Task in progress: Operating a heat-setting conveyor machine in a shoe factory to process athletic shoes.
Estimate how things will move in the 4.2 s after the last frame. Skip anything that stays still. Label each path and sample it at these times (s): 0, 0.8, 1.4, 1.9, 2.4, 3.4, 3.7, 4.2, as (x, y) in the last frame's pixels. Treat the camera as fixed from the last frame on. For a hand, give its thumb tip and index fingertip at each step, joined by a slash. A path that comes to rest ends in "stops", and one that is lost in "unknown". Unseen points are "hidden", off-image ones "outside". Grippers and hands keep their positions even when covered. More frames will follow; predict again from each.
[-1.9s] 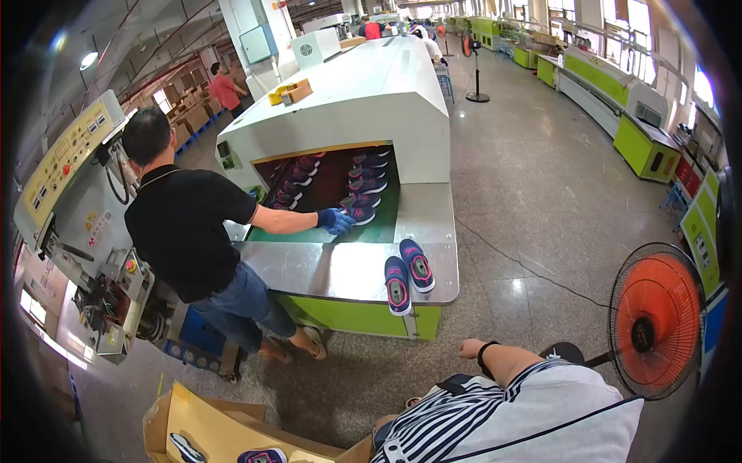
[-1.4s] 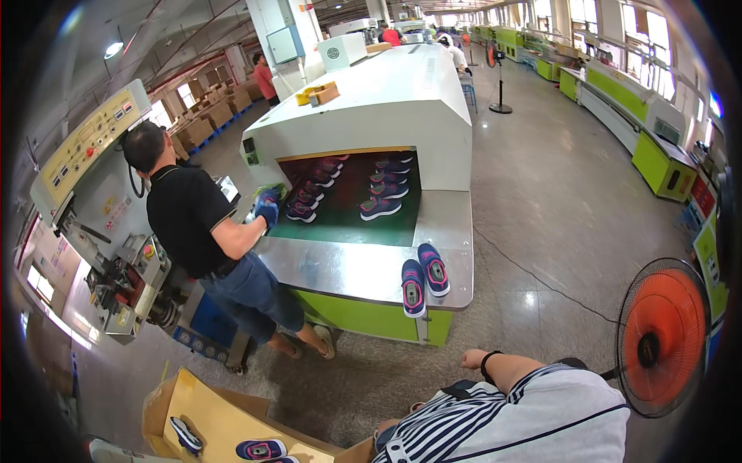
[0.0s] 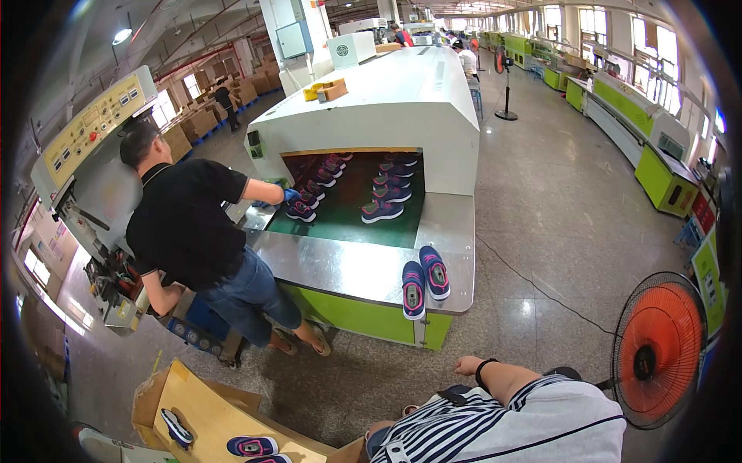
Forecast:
left hand: outside outside outside (389, 432)/(384, 436) (376, 443)/(376, 449) outside outside outside

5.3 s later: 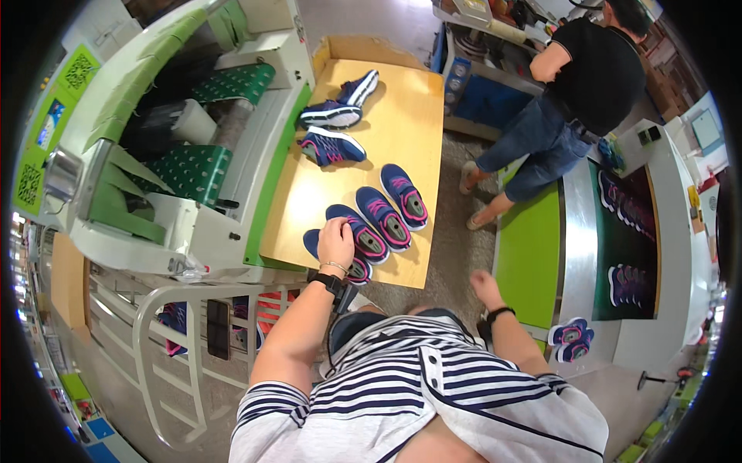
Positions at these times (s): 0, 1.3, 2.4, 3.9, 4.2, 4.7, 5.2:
navy and pink sneaker: (333, 146) (367, 193) (197, 115) stops
navy and pink sneaker: (405, 196) (405, 196) (244, 50) (206, 69) stops
navy and pink sneaker: (329, 116) (329, 116) (329, 116) (398, 157) (340, 141) (200, 152) (149, 126)
navy and pink sneaker: (383, 218) (383, 218) (383, 218) (383, 218) (386, 221) (393, 193) (214, 99)
left hand: (346, 224)/(345, 221) (337, 246)/(372, 242) (250, 183)/(265, 171) (344, 189)/(350, 191) (315, 190)/(343, 182) (195, 194)/(215, 182) (352, 229)/(329, 220)
right hand: (471, 278)/(473, 275) (374, 172)/(366, 171) (268, 65)/(266, 38) (400, 175)/(397, 152) (393, 226)/(383, 189) (404, 176)/(394, 156) (240, 98)/(237, 67)

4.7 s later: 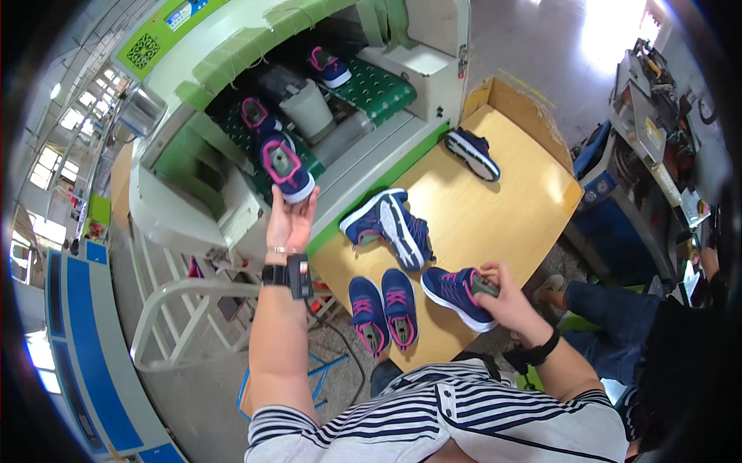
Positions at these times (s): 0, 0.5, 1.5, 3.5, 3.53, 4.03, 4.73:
navy and pink sneaker: (285, 167) (242, 119) stops
navy and pink sneaker: (458, 296) (351, 82) (324, 63) stops
navy and pink sneaker: (472, 153) (472, 153) (500, 256) (460, 312) stops
navy and pink sneaker: (368, 218) (368, 218) (368, 218) (371, 89) (370, 84) (338, 76) (338, 76)
navy and pink sneaker: (405, 231) (405, 231) (414, 232) (280, 169) (286, 163) (268, 143) (268, 143)
navy and pink sneaker: hidden hidden hidden (423, 183) (423, 183) (450, 183) (439, 295)
left hand: (275, 185)/(303, 180) (400, 301)/(388, 277) (421, 237)/(399, 237) (277, 185)/(305, 176) (277, 182)/(303, 173) (332, 263)/(354, 258) (391, 287)/(444, 294)
right hand: (476, 295)/(482, 266) (368, 109)/(379, 72) (492, 280)/(515, 254) (390, 102)/(404, 75) (380, 100)/(393, 73) (458, 215)/(473, 195) (468, 309)/(482, 262)

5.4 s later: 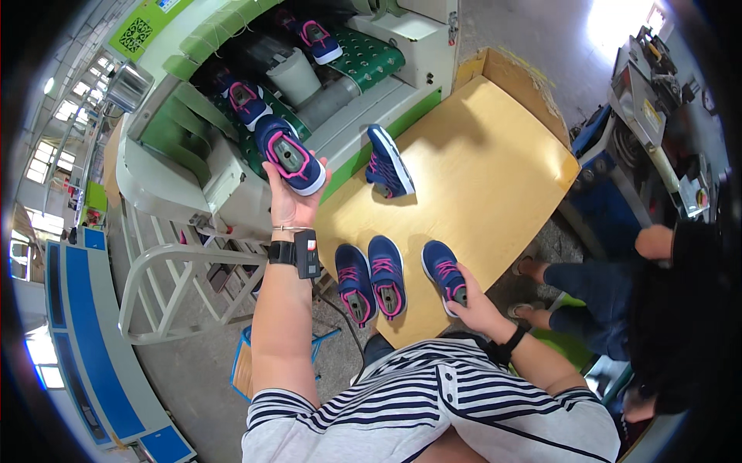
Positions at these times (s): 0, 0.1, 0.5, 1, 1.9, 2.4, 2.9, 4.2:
navy and pink sneaker: (445, 275) (455, 272) (353, 58) (315, 46) stops
navy and pink sneaker: (290, 155) (291, 149) (274, 143) (268, 136) (249, 121) stops
navy and pink sneaker: (390, 162) (390, 162) (390, 162) (385, 165) (422, 256) (420, 256) (419, 260) (429, 270)
navy and pink sneaker: hidden hidden hidden hidden hidden hidden (475, 138) (506, 148)
left hand: (261, 164)/(302, 150) (260, 165)/(299, 151) (256, 169)/(293, 150) (252, 159)/(280, 145) (400, 288)/(375, 262) (388, 280)/(365, 266) (389, 282)/(367, 267) (334, 255)/(338, 247)
right hand: (452, 304)/(463, 265) (464, 290)/(473, 254) (387, 76)/(401, 48) (381, 165)/(404, 140) (421, 279)/(424, 247) (416, 278)/(423, 248) (415, 279)/(423, 249) (495, 153)/(518, 149)

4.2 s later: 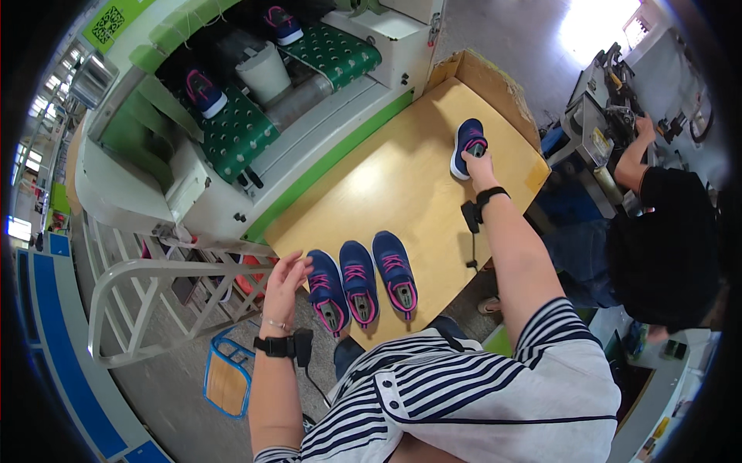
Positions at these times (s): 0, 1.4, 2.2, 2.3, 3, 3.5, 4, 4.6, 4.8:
navy and pink sneaker: (395, 273) (307, 52) (259, 28) stops
navy and pink sneaker: (468, 147) (220, 135) (194, 119) stops
navy and pink sneaker: hidden hidden (331, 222) (334, 223) (388, 262) (379, 258) (385, 260) (389, 267) (389, 268)
left hand: (297, 264)/(301, 255) (210, 163)/(253, 149) (367, 295)/(347, 259) (367, 294)/(346, 259) (365, 289)/(347, 260) (351, 278)/(341, 254) (360, 286)/(349, 262) (359, 278)/(352, 253) (366, 283)/(356, 256)
right hand: (456, 152)/(480, 148) (313, 52)/(320, 26) (358, 225)/(353, 197) (360, 238)/(352, 206) (381, 291)/(401, 271) (371, 281)/(395, 260) (374, 277)/(401, 255) (374, 289)/(393, 265) (387, 290)/(410, 272)

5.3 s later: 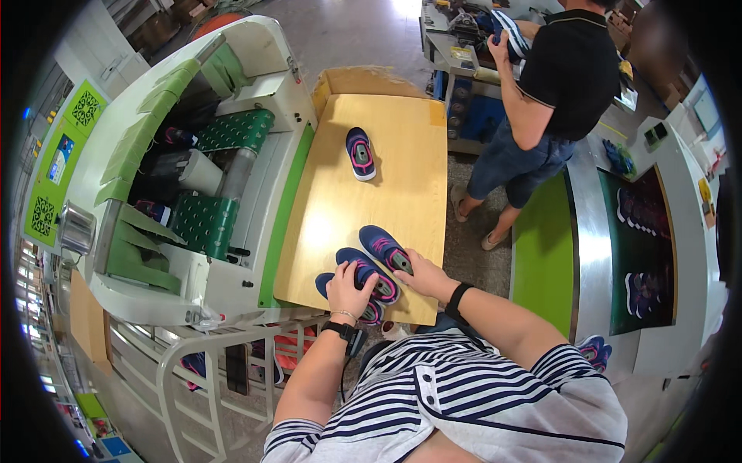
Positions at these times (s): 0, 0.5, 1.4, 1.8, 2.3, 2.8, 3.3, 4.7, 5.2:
navy and pink sneaker: (386, 251) (394, 258) (345, 193) (225, 124) (212, 128) (212, 128) (212, 128) (212, 128) hidden
navy and pink sneaker: (361, 154) (356, 139) (201, 206) (199, 186) (199, 186) (199, 186) hidden hidden hidden
navy and pink sneaker: hidden hidden hidden (335, 125) (335, 125) (396, 164) (377, 242) (383, 247) (383, 247)
left hand: (375, 277)/(354, 265) (372, 283)/(357, 271) (204, 241)/(227, 217) (335, 267)/(320, 256) (372, 287)/(353, 270) (358, 288)/(344, 272) (357, 269)/(344, 259) (370, 268)/(356, 256) (369, 269)/(356, 257)
right hand: (396, 270)/(406, 249) (358, 165)/(373, 155) (366, 198)/(366, 177) (236, 143)/(232, 111) (362, 185)/(362, 162) (409, 185)/(411, 171) (382, 260)/(378, 235) (473, 333)/(478, 332) (476, 331)/(480, 331)

